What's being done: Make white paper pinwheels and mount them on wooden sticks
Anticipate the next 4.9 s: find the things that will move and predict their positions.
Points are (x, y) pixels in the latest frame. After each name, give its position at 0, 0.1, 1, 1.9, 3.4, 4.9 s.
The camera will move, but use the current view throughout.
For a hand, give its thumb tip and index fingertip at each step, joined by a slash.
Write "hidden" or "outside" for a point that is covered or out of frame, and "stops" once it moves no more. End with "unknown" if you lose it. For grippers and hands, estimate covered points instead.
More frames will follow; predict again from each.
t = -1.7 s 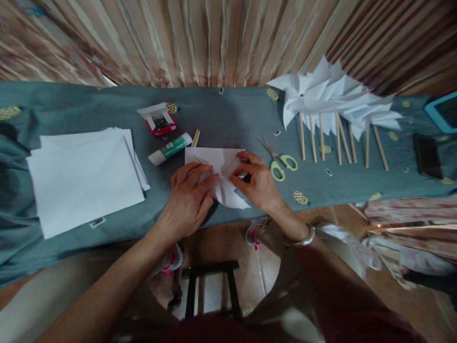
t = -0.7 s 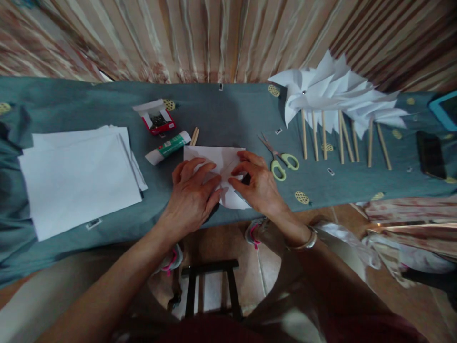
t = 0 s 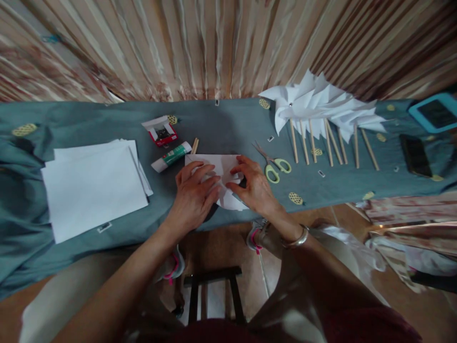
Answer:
white paper pinwheel: (221, 181) (221, 181) (218, 192) (221, 191) (228, 191) (225, 189)
left hand: (218, 187)/(220, 182) (216, 184)/(219, 175) (206, 196)/(206, 180) (214, 184)/(214, 164) (216, 189)/(221, 172) (210, 189)/(213, 169)
right hand: (229, 184)/(229, 175) (229, 184)/(229, 174) (252, 176)/(245, 177) (229, 187)/(226, 162) (261, 203)/(249, 195) (241, 192)/(235, 188)

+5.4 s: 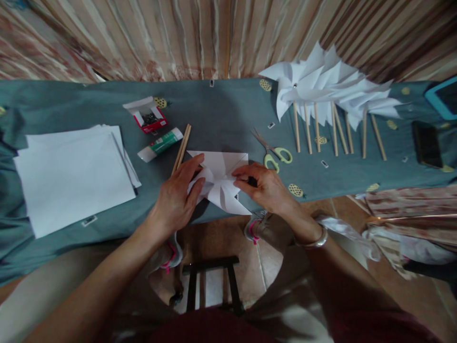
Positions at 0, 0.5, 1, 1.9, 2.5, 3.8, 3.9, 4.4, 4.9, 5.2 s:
left hand: (203, 180)/(206, 159) (209, 190)/(222, 171) (216, 193)/(228, 172) (218, 190)/(226, 174) (213, 185)/(220, 167) (193, 190)/(211, 168) (194, 186)/(210, 164) (195, 165)/(208, 135) (202, 184)/(218, 173) (208, 191)/(219, 177)
right hand: (236, 182)/(230, 179) (236, 183)/(230, 179) (236, 182)/(231, 178) (235, 183)/(231, 177) (235, 185)/(232, 177) (250, 166)/(242, 159) (251, 170)/(244, 164) (253, 197)/(241, 195) (246, 193)/(240, 191) (245, 185)/(239, 186)

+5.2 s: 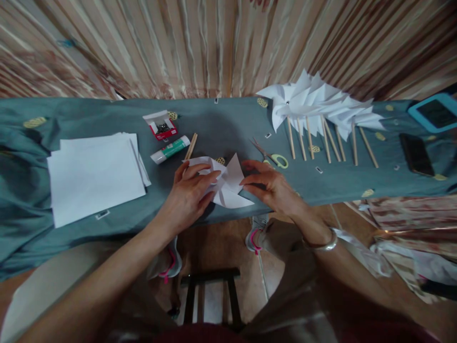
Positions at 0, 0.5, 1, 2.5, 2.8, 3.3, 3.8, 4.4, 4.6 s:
right hand: (245, 186)/(239, 187) (233, 179)/(228, 181) (228, 179)/(221, 177) (228, 179)/(222, 177) (228, 179)/(222, 177) (227, 177)/(223, 176) (245, 169)/(240, 169) (243, 169)/(238, 168) (240, 168)/(235, 168)

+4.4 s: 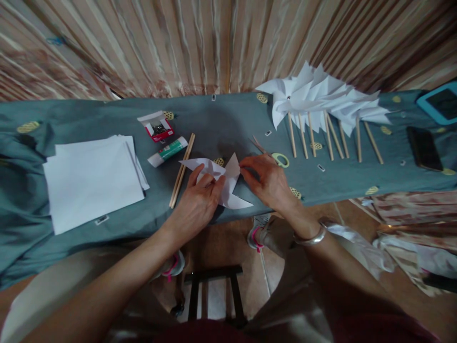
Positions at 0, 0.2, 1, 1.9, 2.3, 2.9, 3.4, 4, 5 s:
white paper pinwheel: (223, 180) (223, 179) (215, 187) stops
left hand: (212, 191)/(226, 179) (211, 193)/(227, 180) (199, 176)/(205, 165) (162, 163)/(167, 159) (167, 170)/(173, 171) (154, 159)/(159, 154) (123, 147)/(126, 139) (125, 147)/(128, 138) (136, 148)/(141, 140)
right hand: (242, 170)/(237, 169) (239, 169)/(234, 169) (245, 165)/(239, 164) (229, 157)/(222, 156) (200, 156)/(192, 157) (161, 130)/(159, 134) (159, 128)/(162, 133) (159, 126)/(160, 131) (153, 123)/(164, 131)

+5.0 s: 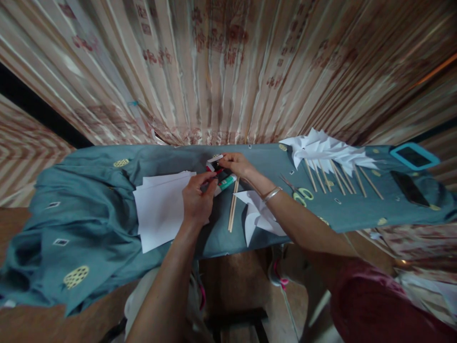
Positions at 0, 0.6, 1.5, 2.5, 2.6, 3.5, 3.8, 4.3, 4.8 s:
white paper pinwheel: (258, 213) (258, 213) (258, 213) (258, 213) (258, 213) (261, 211) (265, 204) (262, 199) (259, 195)
small metal thumbtack: (218, 162) (229, 178) (248, 189) (266, 199) (267, 198) hidden hidden hidden (282, 203)
left hand: (215, 180)/(216, 175) (226, 183)/(229, 177) (248, 192)/(248, 193) (270, 202)/(265, 197) (268, 199)/(263, 194) (267, 210)/(248, 186) (267, 206)/(240, 184) (267, 202)/(248, 186) (263, 201)/(247, 177)
right hand: (215, 161)/(222, 168) (230, 177)/(229, 180) (252, 191)/(247, 188) (267, 201)/(266, 199) (271, 198)/(269, 197) (289, 214)/(289, 213) (289, 213)/(287, 210) (291, 209)/(287, 207) (284, 203)/(284, 203)

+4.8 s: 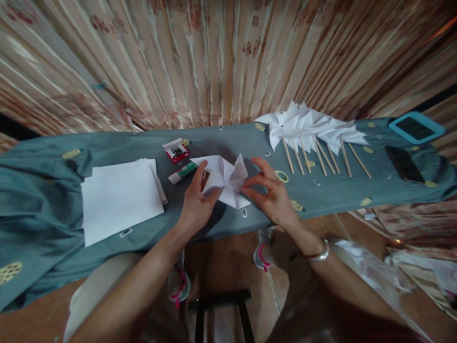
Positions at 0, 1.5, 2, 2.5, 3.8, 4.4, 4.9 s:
small metal thumbtack: (241, 189) (232, 189) (231, 190) (227, 190) stops
left hand: (220, 188)/(206, 162) (228, 196)/(213, 166) (231, 194)/(212, 165) (226, 193)/(211, 166) (227, 188)/(222, 181) (230, 193)/(226, 188) (230, 194)/(227, 187)
right hand: (242, 189)/(243, 189) (234, 191)/(233, 192) (233, 192)/(232, 193) (229, 192)/(229, 192) (228, 187)/(227, 188) stops

